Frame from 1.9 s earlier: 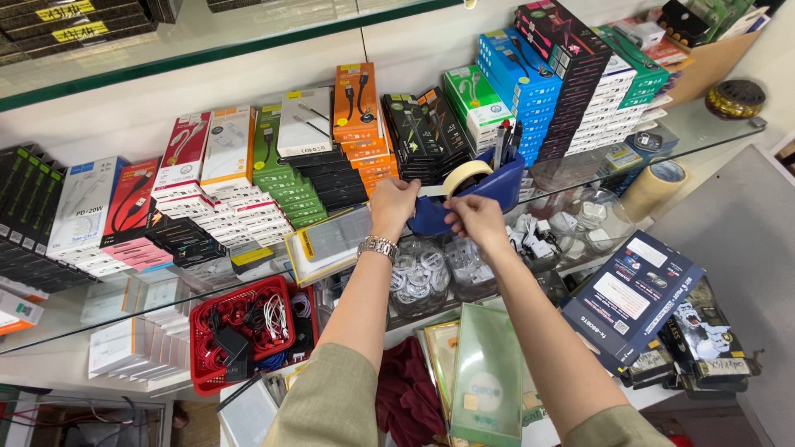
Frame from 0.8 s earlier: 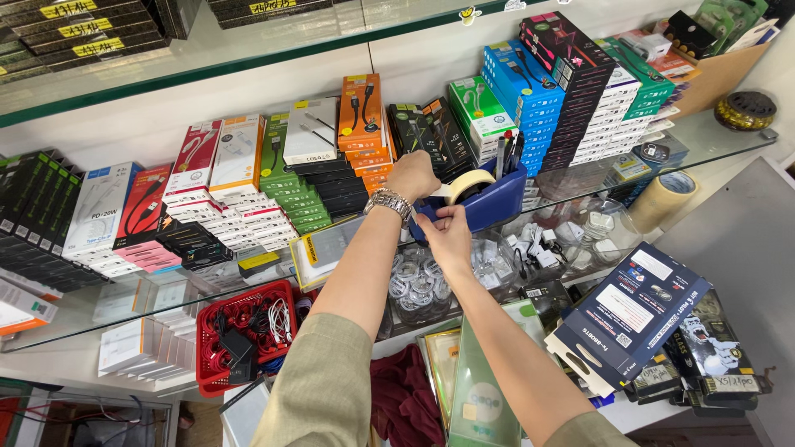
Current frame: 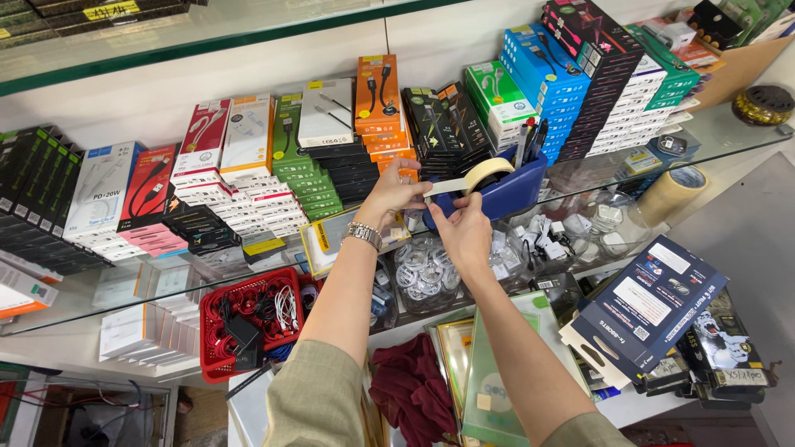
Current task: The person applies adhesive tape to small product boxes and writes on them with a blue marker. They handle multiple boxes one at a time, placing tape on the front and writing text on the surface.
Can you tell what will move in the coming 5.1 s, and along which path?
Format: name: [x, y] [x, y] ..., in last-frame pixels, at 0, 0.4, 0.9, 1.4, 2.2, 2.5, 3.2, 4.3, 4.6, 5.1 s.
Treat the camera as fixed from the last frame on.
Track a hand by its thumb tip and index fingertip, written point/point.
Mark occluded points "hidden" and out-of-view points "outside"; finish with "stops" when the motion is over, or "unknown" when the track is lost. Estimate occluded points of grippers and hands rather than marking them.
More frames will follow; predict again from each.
piece of masking tape: [441, 187] [429, 191] [428, 198] [436, 194] [413, 231] [395, 262] [322, 375] [324, 421] [342, 422] [350, 426]
left hand: [430, 187]/[419, 167] [419, 190]/[408, 170] [418, 202]/[410, 187] [434, 202]/[422, 197] [404, 239]/[382, 229] [389, 271]/[363, 259] [300, 381]/[281, 363] [263, 438]/outside [307, 428]/[300, 426] [318, 425]/[327, 418]
right hand: [432, 208]/[459, 207] [433, 207]/[460, 207] [433, 208]/[461, 208] [435, 209]/[463, 205] [434, 210]/[439, 221] [404, 255]/[408, 243] [332, 367]/[340, 367] [339, 414]/[340, 413] [355, 415]/[356, 414] [364, 419]/[365, 423]

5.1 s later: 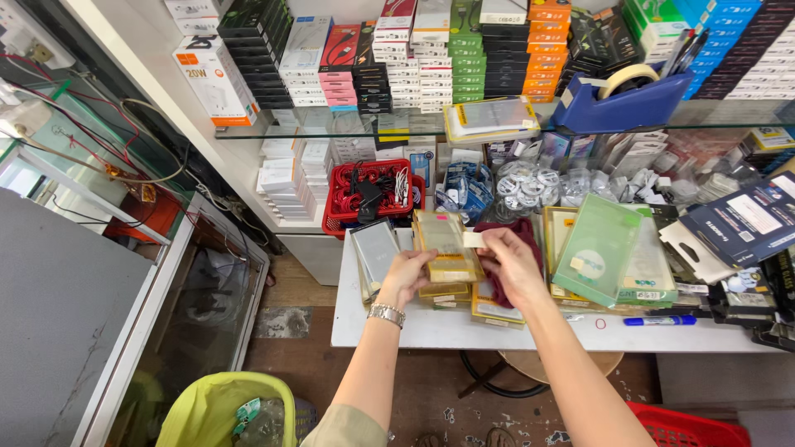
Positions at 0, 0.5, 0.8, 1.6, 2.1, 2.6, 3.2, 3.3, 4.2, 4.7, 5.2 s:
yellow screen protector box: [445, 246] [456, 203] [462, 195] [452, 203] [444, 201] [441, 203] [440, 200] [440, 200] [445, 206] [442, 214] [448, 213]
piece of masking tape: [473, 240] [525, 221] [539, 221] [503, 240] [498, 230] [487, 232] [492, 229] [493, 229] [477, 232] [472, 250] [484, 245]
left hand: [435, 250]/[438, 254] [446, 222]/[438, 220] [453, 218]/[441, 216] [452, 217]/[441, 219] [446, 214]/[433, 218] [438, 215]/[432, 218] [436, 214]/[433, 215] [436, 213]/[433, 214] [433, 221]/[440, 214] [430, 224]/[435, 220] [429, 226]/[433, 224]
right hand: [487, 235]/[485, 240] [542, 213]/[538, 215] [555, 212]/[553, 213] [519, 232]/[523, 232] [513, 221]/[517, 216] [498, 224]/[504, 221] [489, 228]/[502, 221] [488, 232]/[503, 221] [493, 219]/[513, 179] [492, 242]/[480, 242] [499, 241]/[488, 220]

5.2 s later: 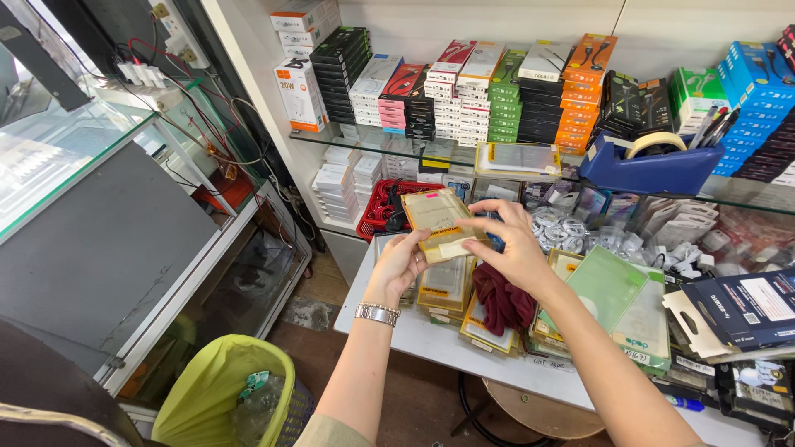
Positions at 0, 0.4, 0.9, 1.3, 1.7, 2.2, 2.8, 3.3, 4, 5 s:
yellow screen protector box: [441, 223] [444, 219] [444, 214] [444, 199] [445, 210] [444, 259] [441, 264] [444, 263] stops
piece of masking tape: [453, 248] [470, 249] [463, 250] [459, 228] [450, 227] [444, 239] [442, 243] [447, 242] stops
left hand: [422, 231]/[430, 233] [433, 237]/[410, 221] [456, 250]/[414, 215] [450, 236]/[422, 200] [434, 221]/[420, 203] [434, 236]/[423, 249] [439, 243]/[435, 240] [442, 239]/[441, 238] [434, 238]/[435, 230] [436, 234]/[434, 228]
right hand: [467, 248]/[461, 228] [458, 255]/[490, 210] [474, 240]/[510, 198] [462, 228]/[497, 186] [455, 237]/[455, 212] [447, 240]/[451, 239] [443, 243]/[451, 240] [454, 239]/[461, 238] [465, 248]/[461, 236] [475, 237]/[467, 230]

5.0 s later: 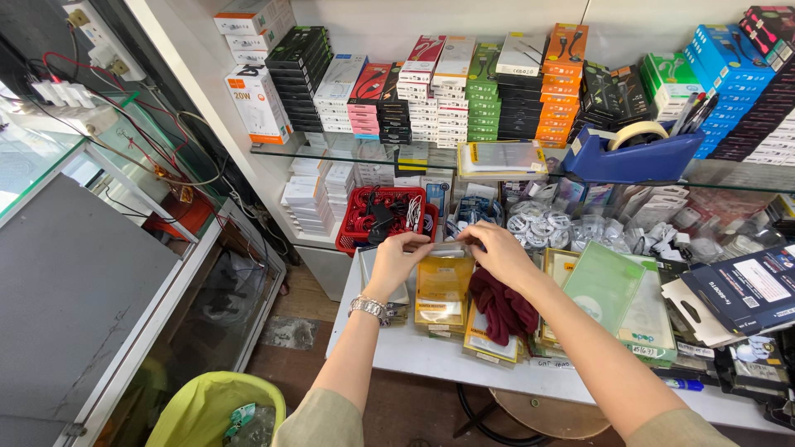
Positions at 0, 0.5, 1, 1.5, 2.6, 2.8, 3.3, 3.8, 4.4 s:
yellow screen protector box: [443, 273] [441, 270] [414, 223] [421, 222] [448, 253] [446, 256] [439, 258] [438, 249] [447, 279]
piece of masking tape: [447, 252] [438, 250] [430, 255] [436, 265] [448, 256] [441, 253] [438, 254] hidden hidden
white screen protector sleeves: hidden hidden hidden hidden hidden hidden hidden [478, 264] [503, 243]
left hand: [429, 247]/[427, 240] [406, 244]/[403, 255] [377, 218]/[425, 207] [381, 215]/[436, 204] [407, 237]/[450, 230] [400, 243]/[439, 235] [400, 252]/[444, 243] [407, 247]/[438, 242] [423, 229]/[443, 225]
right hand: [473, 248]/[463, 240] [457, 241]/[461, 240] [455, 262]/[454, 251] [452, 281]/[456, 259] [471, 250]/[479, 248] [474, 269]/[470, 257] [463, 260]/[468, 255] [497, 270]/[492, 253] [534, 261]/[538, 245]

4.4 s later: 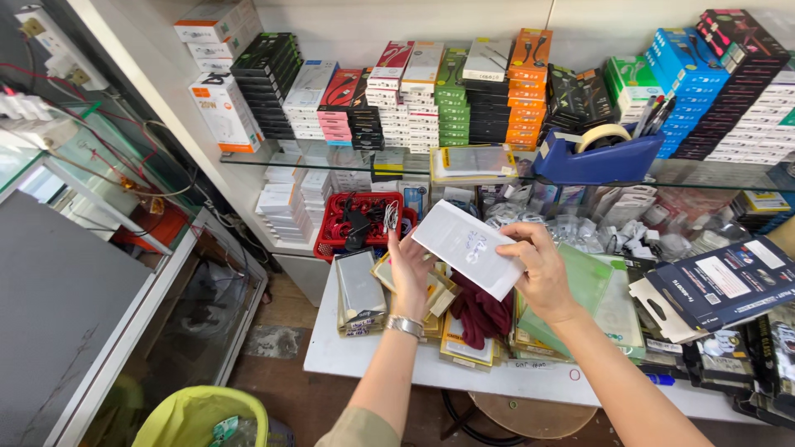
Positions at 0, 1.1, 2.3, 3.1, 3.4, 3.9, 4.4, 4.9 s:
yellow screen protector box: [422, 284] [415, 284] [404, 271] [406, 268] [405, 270] [418, 254] [405, 268] [414, 268]
white screen protector sleeves: [470, 248] [484, 255] [486, 286] [463, 283] [443, 289] [426, 246] [407, 255] hidden
left hand: [396, 235]/[416, 230] [423, 279]/[412, 269] [424, 297]/[417, 292] [425, 293]/[421, 289] [425, 290]/[422, 286] [403, 249]/[400, 246] [395, 249]/[396, 245] [410, 260]/[413, 246]
right hand: [500, 265]/[502, 250] [500, 262]/[510, 251] [509, 291]/[512, 279] [474, 280]/[473, 273] [436, 282]/[437, 278] [410, 249]/[449, 219] [413, 232]/[416, 234] [418, 237]/[417, 231]

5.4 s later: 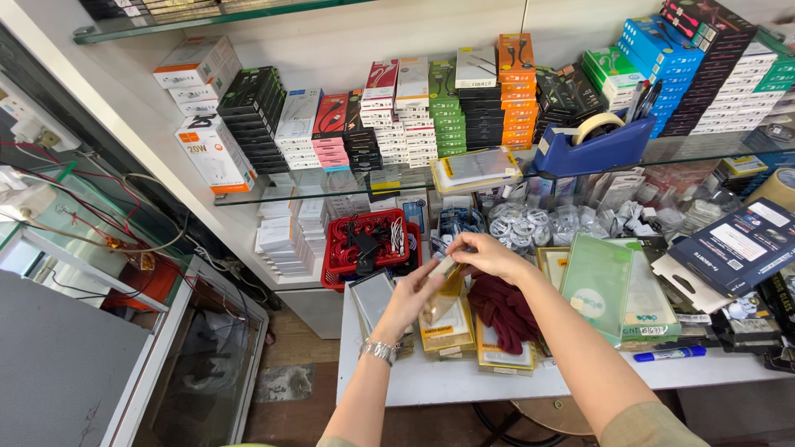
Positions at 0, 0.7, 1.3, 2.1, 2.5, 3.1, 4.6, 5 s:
yellow screen protector box: [443, 288] [594, 322] [677, 361] [638, 346] [478, 291] [424, 279] [438, 286] [436, 287]
piece of masking tape: [442, 267] [605, 277] [673, 332] [630, 306] [473, 262] [419, 271] [426, 274] [425, 275]
blue marker: [670, 354] [670, 354] [681, 356] [741, 301] [551, 273] [432, 252] [461, 247] [459, 250]
blue marker cap: [643, 356] [643, 356] [649, 359] [716, 265] [525, 239] [417, 247] [400, 267] [400, 267]
left hand: [442, 286]/[431, 265] [621, 315]/[604, 290] [675, 363]/[647, 331] [641, 340]/[622, 318] [483, 285]/[466, 268] [436, 280]/[404, 246] [405, 264]/[414, 268] [405, 264]/[412, 269]
right hand: [454, 257]/[450, 256] [610, 266]/[593, 267] [674, 361]/[651, 348] [716, 286]/[700, 285] [526, 250]/[514, 258] [424, 256]/[431, 253] [437, 258]/[438, 255] [435, 261]/[437, 259]

